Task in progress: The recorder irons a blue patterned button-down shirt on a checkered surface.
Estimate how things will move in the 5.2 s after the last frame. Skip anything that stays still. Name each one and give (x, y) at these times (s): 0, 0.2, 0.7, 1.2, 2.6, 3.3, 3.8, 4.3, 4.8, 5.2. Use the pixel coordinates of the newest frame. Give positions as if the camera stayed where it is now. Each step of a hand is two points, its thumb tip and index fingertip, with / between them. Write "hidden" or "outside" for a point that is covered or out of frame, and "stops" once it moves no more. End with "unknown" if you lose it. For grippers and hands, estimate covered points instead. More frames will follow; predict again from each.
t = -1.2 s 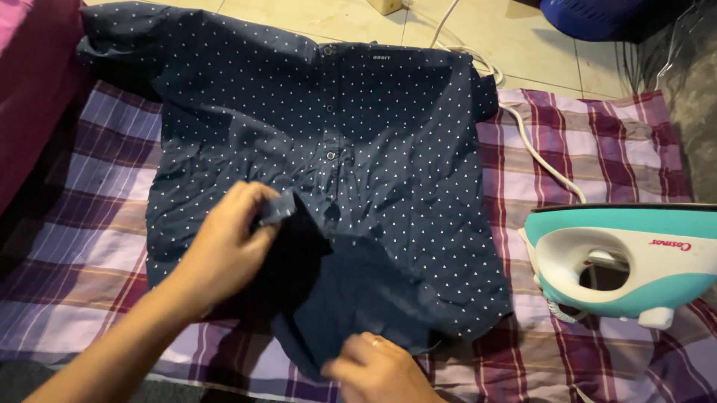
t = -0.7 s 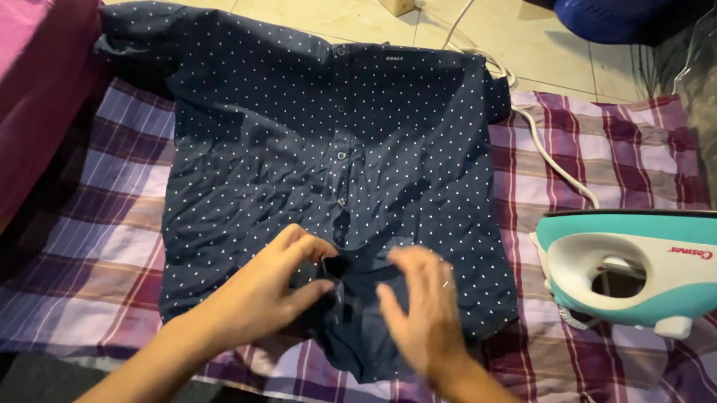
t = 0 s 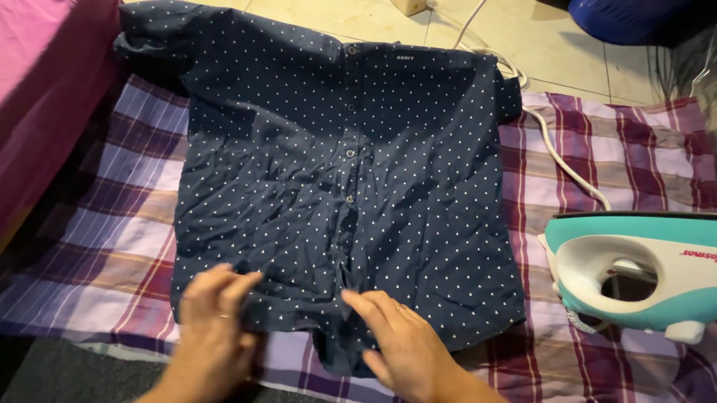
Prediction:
navy polka-dot button-down shirt: (345, 185) (341, 183) (337, 181) (331, 186) (331, 190) (340, 196) (340, 189) (337, 185) (334, 184) (326, 183)
left hand: (240, 335)/(254, 272) (202, 312)/(183, 254) (171, 273)/(163, 270) (104, 314)/(87, 316) (305, 346)/(312, 300) (338, 360)/(342, 343) (383, 236)/(401, 213) (414, 225)/(401, 177) (435, 154)/(445, 141) (490, 154)/(485, 153)
right hand: (368, 348)/(345, 305) (351, 349)/(315, 306) (340, 347)/(322, 304) (340, 347)/(336, 335) (477, 329)/(476, 297) (545, 331)/(530, 294) (507, 260)/(497, 229) (443, 237)/(470, 198) (496, 296)/(498, 275) (525, 322)/(540, 318)

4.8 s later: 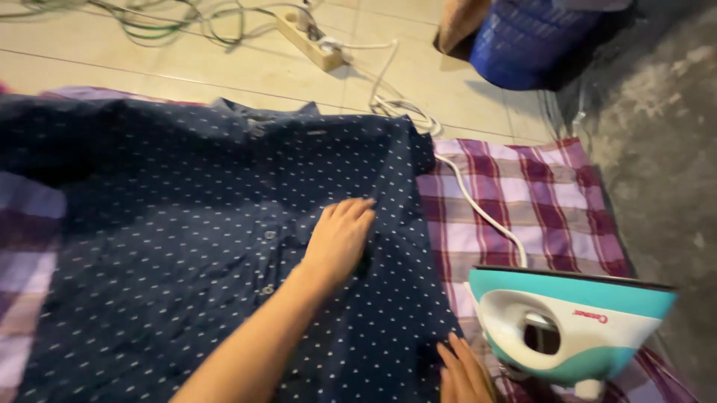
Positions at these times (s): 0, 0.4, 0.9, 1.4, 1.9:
navy polka-dot button-down shirt: (258, 269) (254, 262) (261, 261) (277, 262) (262, 265)
left hand: (362, 230)/(371, 215) (421, 217)/(417, 216) (417, 214)/(424, 200) (431, 288)/(430, 250) (383, 290)/(377, 246)
right hand: (445, 369)/(444, 345) (479, 388)/(493, 381) (471, 402)/outside (420, 350)/(421, 317) (430, 402)/(454, 355)

